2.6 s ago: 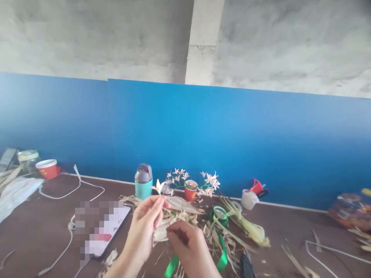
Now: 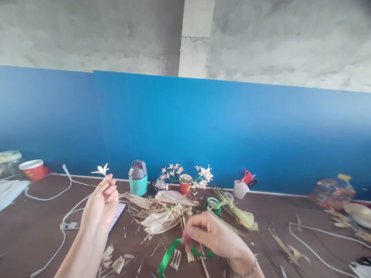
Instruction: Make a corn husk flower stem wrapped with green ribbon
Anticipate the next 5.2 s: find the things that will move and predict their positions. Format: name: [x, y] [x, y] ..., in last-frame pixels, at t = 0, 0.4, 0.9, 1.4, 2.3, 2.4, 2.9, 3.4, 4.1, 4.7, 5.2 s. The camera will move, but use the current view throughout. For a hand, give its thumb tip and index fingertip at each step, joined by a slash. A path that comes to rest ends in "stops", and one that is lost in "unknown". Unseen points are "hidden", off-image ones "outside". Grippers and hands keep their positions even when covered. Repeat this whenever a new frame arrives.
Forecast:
small corn husk flower on a stem: [103, 170] [112, 171] [103, 170] [168, 178] [202, 212] [202, 212] [199, 211] [193, 210] [192, 206] [195, 209] [195, 209]
black hot glue gun: [250, 272] [250, 272] [250, 272] [250, 272] [250, 272] [250, 272] [250, 272] [250, 272] [244, 242] [216, 252] [215, 252]
left hand: [111, 183]/[110, 177] [119, 182]/[118, 177] [111, 176]/[108, 177] [163, 190]/[160, 199] [198, 220]/[194, 224] [199, 220]/[195, 227] [195, 222]/[189, 225] [191, 221]/[185, 223] [190, 215]/[186, 223] [192, 219]/[188, 228] [192, 220]/[189, 229]
right hand: [184, 228]/[182, 246] [187, 247]/[188, 261] [189, 223]/[188, 230] [182, 224]/[181, 218] [195, 218]/[193, 217] [195, 217]/[193, 217] [192, 219]/[190, 219] [221, 239]/[216, 234] [245, 257]/[238, 237] [204, 250]/[208, 249] [202, 248]/[204, 251]

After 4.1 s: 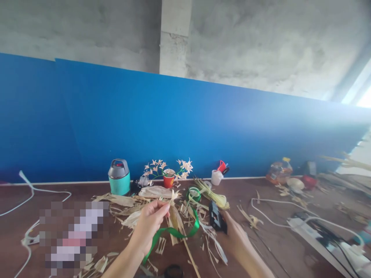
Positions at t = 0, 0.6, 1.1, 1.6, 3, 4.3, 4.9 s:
small corn husk flower on a stem: [174, 195] [177, 198] [177, 198] [177, 198] [177, 198] [166, 188] [169, 191]
green satin ribbon: [173, 232] [173, 232] [173, 232] [173, 232] [173, 232] [173, 232] [167, 219]
black hot glue gun: [217, 218] [191, 225] [190, 226] [190, 227] [191, 228] [215, 232] [213, 233]
left hand: [172, 204]/[169, 211] [174, 206]/[170, 216] [174, 207]/[172, 216] [172, 208]/[170, 215] [172, 209]/[170, 214] [162, 198]/[158, 206] [165, 203]/[160, 209]
right hand: [219, 231]/[215, 216] [184, 231]/[188, 230] [183, 230]/[185, 232] [183, 229]/[184, 233] [185, 230]/[187, 240] [225, 242]/[217, 230] unknown

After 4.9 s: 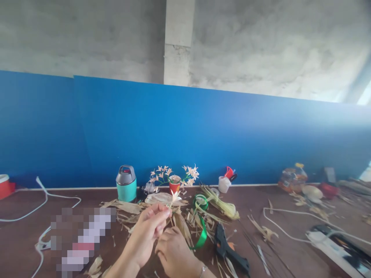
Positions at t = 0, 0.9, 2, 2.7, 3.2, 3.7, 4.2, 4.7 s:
small corn husk flower on a stem: [175, 198] [172, 193] [173, 196] [175, 201] [176, 201] [179, 203] [183, 202] [183, 203]
green satin ribbon: [176, 228] [167, 202] [168, 204] [168, 207] [168, 207] [170, 207] [174, 208] [176, 222]
left hand: [171, 211]/[166, 217] [162, 199]/[165, 211] [168, 203]/[168, 213] [169, 206]/[162, 224] [169, 210]/[169, 222] [170, 212]/[171, 229] [174, 216]/[181, 223] [169, 214]/[176, 200]

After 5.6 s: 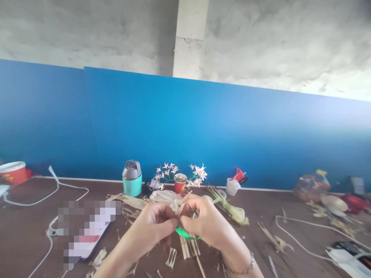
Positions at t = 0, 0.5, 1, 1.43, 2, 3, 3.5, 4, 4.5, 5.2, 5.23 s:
small corn husk flower on a stem: [177, 208] [178, 212] [182, 221] [179, 213] [173, 203] [175, 203] [175, 204] [174, 204] [175, 201] [170, 195] [170, 195]
green satin ribbon: [184, 233] [199, 232] [173, 209] [176, 213] [179, 218] [178, 216] [178, 215] [179, 223] [175, 235] stops
left hand: [180, 222]/[174, 225] [176, 222]/[173, 229] [173, 223]/[180, 233] [177, 216]/[180, 225] [178, 210]/[174, 220] [179, 212]/[175, 218] [178, 213]/[176, 219] [177, 212]/[175, 220] [178, 208]/[175, 218] [175, 200]/[174, 211] [175, 200]/[174, 212]
right hand: [183, 220]/[183, 226] [190, 222]/[186, 230] [194, 226]/[185, 230] [190, 221]/[181, 223] [183, 210]/[178, 221] [183, 209]/[182, 225] [180, 213]/[182, 225] [180, 213]/[181, 221] [183, 215]/[178, 221] [179, 209]/[175, 207] [179, 208]/[174, 207]

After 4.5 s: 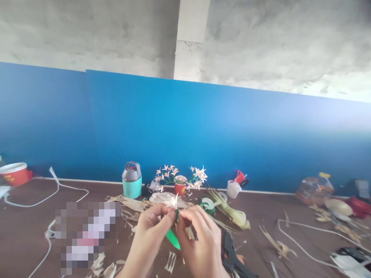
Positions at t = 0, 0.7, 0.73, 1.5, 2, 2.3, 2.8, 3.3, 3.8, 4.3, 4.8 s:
small corn husk flower on a stem: [174, 203] [169, 198] [169, 198] [173, 201] [173, 202] [170, 202] [165, 200] [166, 200] [172, 204] [170, 211] [168, 212]
green satin ribbon: [173, 239] [176, 239] [176, 239] [179, 237] [180, 247] [177, 247] [175, 243] [174, 243] [171, 247] [162, 244] [161, 244]
left hand: [177, 211]/[174, 221] [174, 203]/[173, 214] [174, 203]/[173, 215] [176, 207]/[177, 216] [175, 208]/[176, 215] [176, 210]/[174, 216] [174, 206]/[171, 216] [175, 207]/[171, 218] [180, 212]/[178, 222] [180, 220]/[175, 229] [176, 221]/[172, 229]
right hand: [182, 218]/[177, 224] [178, 212]/[174, 210] [178, 211]/[173, 210] [179, 209]/[181, 219] [179, 210]/[181, 218] [177, 212]/[179, 220] [179, 214]/[178, 220] [178, 214]/[179, 226] [179, 218]/[184, 230] [178, 225]/[175, 240] [175, 230]/[177, 239]

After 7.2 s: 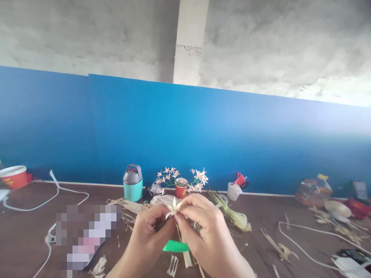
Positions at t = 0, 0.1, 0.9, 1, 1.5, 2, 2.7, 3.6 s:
small corn husk flower on a stem: [174, 209] [175, 203] [177, 204] [176, 205] [178, 204] [175, 200] [178, 203] [205, 190]
green satin ribbon: [176, 246] [174, 247] [179, 263] [181, 262] [183, 265] [182, 265] [176, 261] [155, 227]
left hand: [175, 215]/[174, 228] [177, 215]/[175, 223] [177, 219]/[172, 227] [177, 220]/[174, 229] [179, 218]/[179, 226] [177, 215]/[175, 224] [179, 215]/[176, 225] [114, 253]/[104, 258]
right hand: [180, 212]/[174, 226] [178, 208]/[173, 222] [175, 209]/[176, 220] [176, 211]/[176, 221] [175, 209]/[179, 218] [170, 207]/[178, 217] [179, 210]/[173, 219] [206, 196]/[205, 207]

